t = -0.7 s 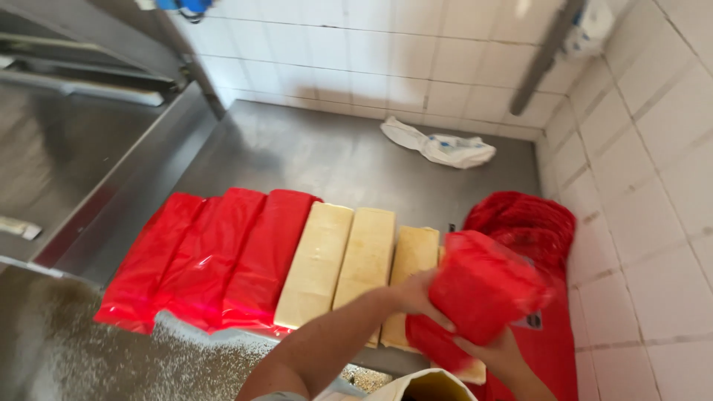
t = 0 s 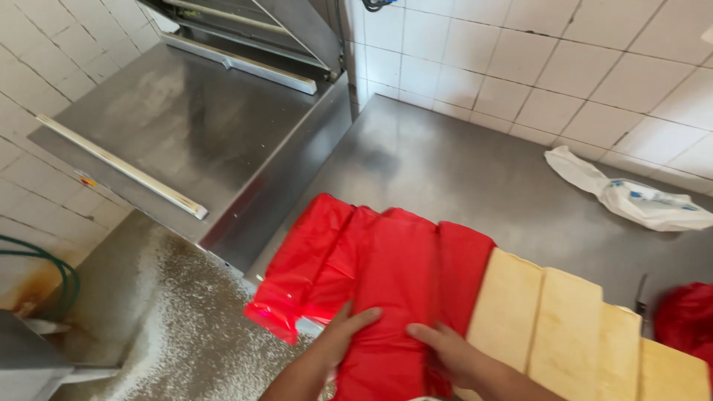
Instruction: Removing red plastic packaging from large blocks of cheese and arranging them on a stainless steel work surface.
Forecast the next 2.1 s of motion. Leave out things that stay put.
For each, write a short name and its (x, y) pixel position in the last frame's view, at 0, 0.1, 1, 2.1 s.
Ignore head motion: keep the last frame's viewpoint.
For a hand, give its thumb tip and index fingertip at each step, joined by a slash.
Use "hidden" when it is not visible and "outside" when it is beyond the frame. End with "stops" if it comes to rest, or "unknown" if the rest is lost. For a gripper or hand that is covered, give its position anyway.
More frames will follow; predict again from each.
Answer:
cheese block in red plastic bag: (392, 303) (345, 296) (386, 267) (386, 267)
left hand: (381, 311)/(379, 297) (332, 292)/(338, 287) (415, 286)/(413, 250) outside
right hand: (407, 329)/(390, 321) (359, 312)/(351, 306) outside outside

